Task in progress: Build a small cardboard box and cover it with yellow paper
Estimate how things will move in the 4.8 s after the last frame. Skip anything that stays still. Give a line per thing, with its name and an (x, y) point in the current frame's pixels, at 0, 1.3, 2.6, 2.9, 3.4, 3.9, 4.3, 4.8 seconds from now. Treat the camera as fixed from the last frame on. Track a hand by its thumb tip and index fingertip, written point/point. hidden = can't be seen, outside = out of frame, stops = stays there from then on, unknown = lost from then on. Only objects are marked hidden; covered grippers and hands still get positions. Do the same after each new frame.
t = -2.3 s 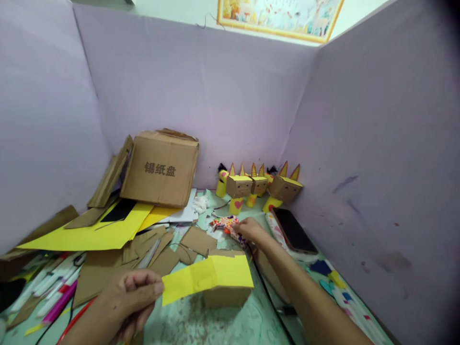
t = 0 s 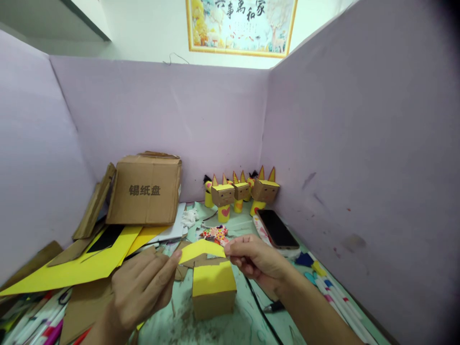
yellow paper strip: (202, 249) (207, 250) (211, 257) (212, 259) stops
left hand: (172, 264)/(181, 256) (187, 250)/(180, 261) (193, 261)/(187, 270) (194, 261)/(187, 269) (193, 263)/(189, 267) (194, 263)/(190, 268) (193, 265)/(189, 268) (194, 267)/(189, 269)
right hand: (225, 251)/(235, 258) (224, 249)/(228, 253) (230, 254)/(232, 257) (232, 257)/(233, 260) (232, 258)/(233, 261) (232, 257)/(232, 260) (232, 257)/(235, 261) (234, 257)/(240, 266)

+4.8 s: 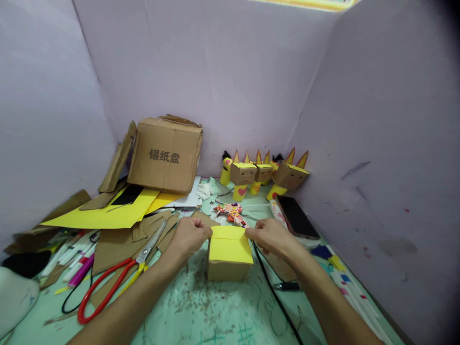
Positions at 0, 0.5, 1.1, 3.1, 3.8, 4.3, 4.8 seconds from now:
small cardboard box with yellow top: (230, 258) (230, 258) (230, 258) (231, 258) (219, 262) (232, 266) (227, 270)
yellow paper strip: (229, 233) (229, 234) (229, 234) (230, 236) (217, 238) (232, 240) (226, 245)
right hand: (249, 234)/(255, 242) (244, 231)/(235, 227) (226, 259)/(231, 233) (245, 229)/(239, 228) (221, 281)/(217, 240) (265, 235)/(247, 221) (255, 246)/(245, 223)

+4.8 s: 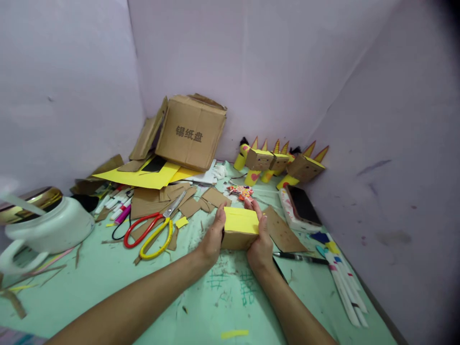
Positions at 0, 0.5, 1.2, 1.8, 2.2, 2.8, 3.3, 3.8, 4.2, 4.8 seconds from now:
small cardboard box with yellow top: (239, 229) (243, 229) (237, 225) (242, 230) (244, 226) (231, 210) (253, 218) (249, 226) (239, 224) (233, 218)
yellow paper strip: (240, 212) (243, 212) hidden hidden (246, 204) (226, 200) (257, 207) (250, 216) (240, 222) (230, 202)
left hand: (224, 207)/(227, 202) (237, 251)/(226, 202) (236, 224)/(232, 214) (242, 228)/(234, 216) (242, 237)/(238, 214) (235, 228)/(213, 198) (244, 267)/(263, 245) (236, 231)/(223, 197) (242, 242)/(233, 208) (234, 217)/(229, 208)
right hand: (265, 215)/(257, 199) (260, 247)/(265, 205) (263, 231)/(257, 207) (256, 236)/(258, 208) (264, 234)/(260, 206) (250, 241)/(255, 206) (270, 225)/(262, 208) (260, 231)/(250, 208) (238, 248)/(245, 209) (238, 250)/(246, 207)

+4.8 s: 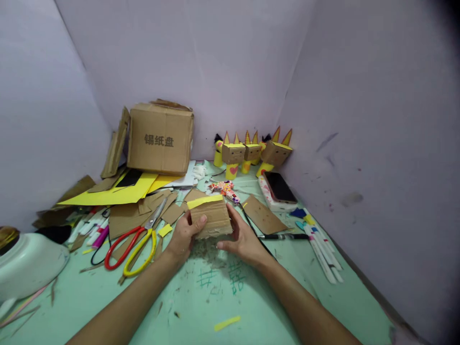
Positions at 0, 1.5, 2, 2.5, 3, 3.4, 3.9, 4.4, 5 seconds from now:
small cardboard box with yellow top: (210, 217) (224, 225) (224, 220) (218, 221) (207, 236) (209, 238) (205, 238) (206, 235) (213, 231)
yellow paper strip: (205, 201) (226, 209) (235, 214) (219, 219) (202, 233) (210, 216) (199, 236) (197, 230) (210, 211)
left hand: (208, 215)/(207, 207) (216, 234)/(212, 205) (215, 235)/(211, 203) (206, 217)/(204, 203) (209, 214)/(219, 222) (215, 217)/(221, 226) (212, 212)/(220, 219) (208, 209)/(213, 217) (212, 216)/(217, 225)
right hand: (216, 245)/(224, 202) (228, 225)/(235, 200) (221, 237)/(233, 199) (214, 234)/(230, 198) (208, 249)/(214, 211) (206, 247)/(212, 211) (207, 252)/(211, 212) (198, 262)/(216, 208) (210, 245)/(224, 205)

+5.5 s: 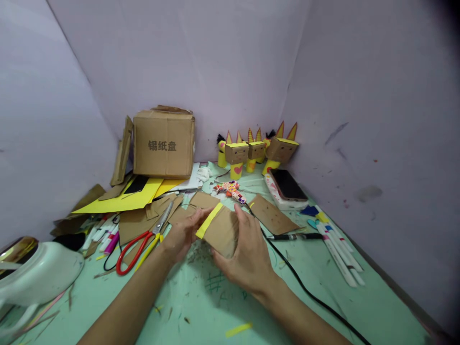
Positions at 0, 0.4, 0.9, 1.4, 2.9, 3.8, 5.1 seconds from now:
small cardboard box with yellow top: (219, 230) (219, 233) (214, 232) (227, 228) (222, 243) (225, 230) (221, 230)
yellow paper strip: (209, 220) (209, 219) (202, 218) (223, 206) (220, 223) (223, 215) (222, 238)
left hand: (210, 213)/(221, 213) (215, 223)/(222, 211) (201, 206)/(211, 212) (224, 241)/(208, 204) (209, 271)/(207, 213) (211, 250)/(207, 208) (221, 243)/(205, 204)
right hand: (218, 246)/(233, 205) (216, 249)/(229, 208) (212, 257)/(232, 205) (241, 223)/(242, 204) (220, 275)/(230, 213) (247, 223)/(236, 203) (223, 244)/(229, 206)

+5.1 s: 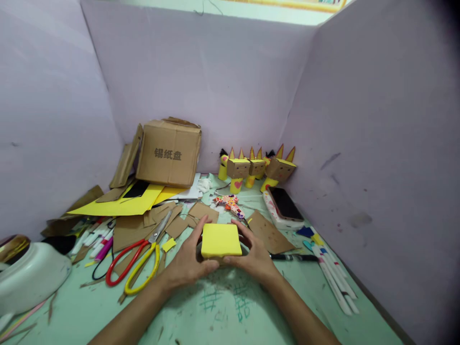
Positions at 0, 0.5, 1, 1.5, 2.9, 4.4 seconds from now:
small cardboard box with yellow top: (221, 244) (219, 244) (214, 237) (213, 238) (217, 243) (219, 239)
yellow paper strip: (221, 252) (219, 250) (223, 228) (207, 221) hidden (220, 219)
left hand: (221, 257)/(206, 216) (194, 222)/(197, 215) (224, 251)/(201, 218) (204, 253)/(198, 214) (216, 238)/(199, 220) (217, 260)/(213, 218)
right hand: (222, 259)/(229, 220) (219, 263)/(229, 225) (216, 262)/(227, 236) (229, 251)/(224, 223) (231, 235)/(229, 230) (228, 260)/(228, 220)

